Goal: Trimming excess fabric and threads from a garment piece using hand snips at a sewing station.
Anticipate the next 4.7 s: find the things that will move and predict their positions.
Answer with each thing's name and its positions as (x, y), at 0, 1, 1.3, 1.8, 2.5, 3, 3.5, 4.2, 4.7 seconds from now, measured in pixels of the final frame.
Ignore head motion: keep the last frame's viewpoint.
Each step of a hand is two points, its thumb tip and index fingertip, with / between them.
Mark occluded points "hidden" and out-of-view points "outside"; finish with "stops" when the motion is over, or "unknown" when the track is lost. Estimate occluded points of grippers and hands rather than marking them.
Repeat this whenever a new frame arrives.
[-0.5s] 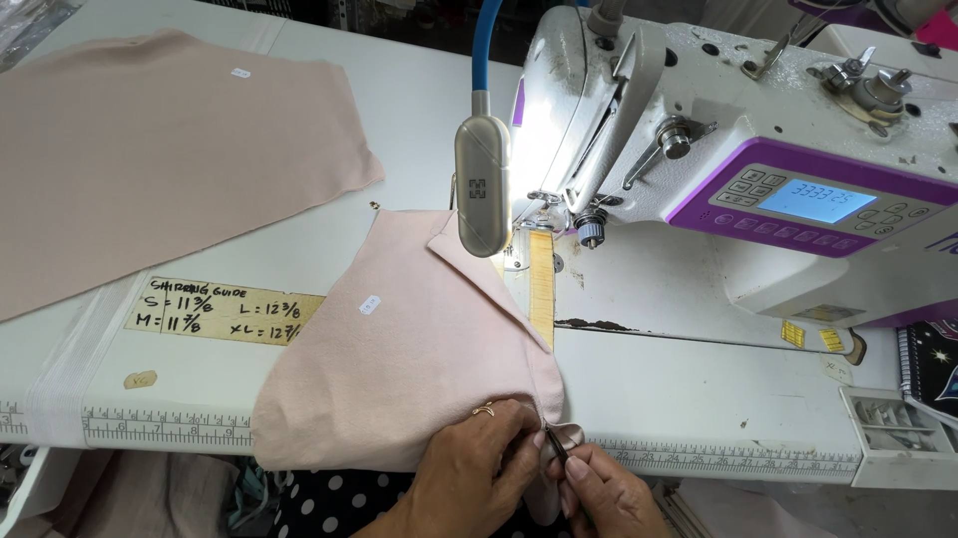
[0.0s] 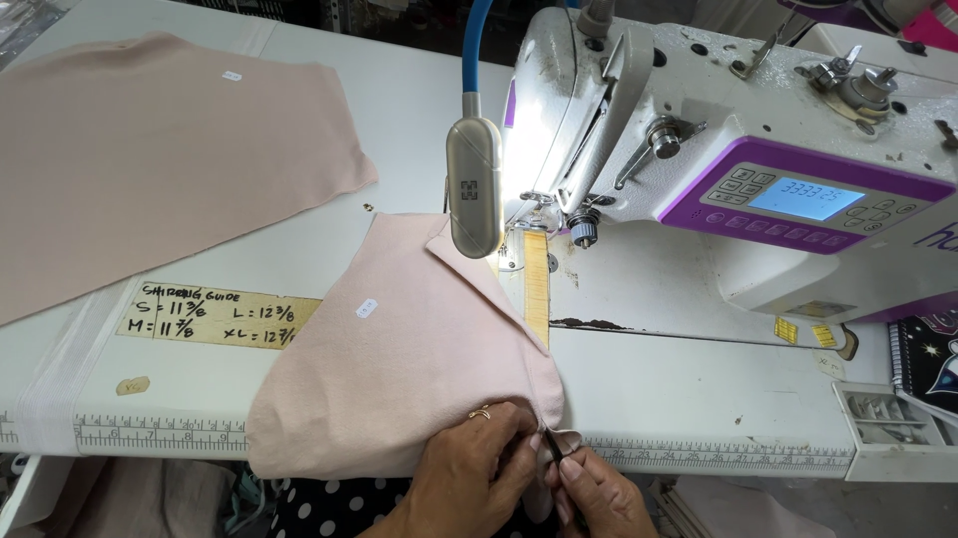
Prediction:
green-handled thread snips: (557, 453) (600, 417) (621, 423) (653, 347) stops
small pink garment piece with seamed edge: (415, 356) (420, 354) (401, 352) (362, 346) (361, 344) (367, 354) stops
left hand: (532, 441)/(529, 435) (508, 441)/(505, 432) (463, 373)/(475, 324) (462, 350)/(476, 300) (476, 342)/(469, 275) (526, 365)/(484, 344) (454, 318)/(459, 325) (447, 306)/(452, 314) (445, 304)/(452, 312)
right hand: (565, 460)/(548, 486) (579, 410)/(576, 408) (595, 422)/(586, 409) (504, 405)/(511, 376) (481, 463)/(487, 422) (509, 475)/(492, 462) (462, 435)/(452, 416) (469, 417)/(468, 388) (450, 467)/(480, 417)

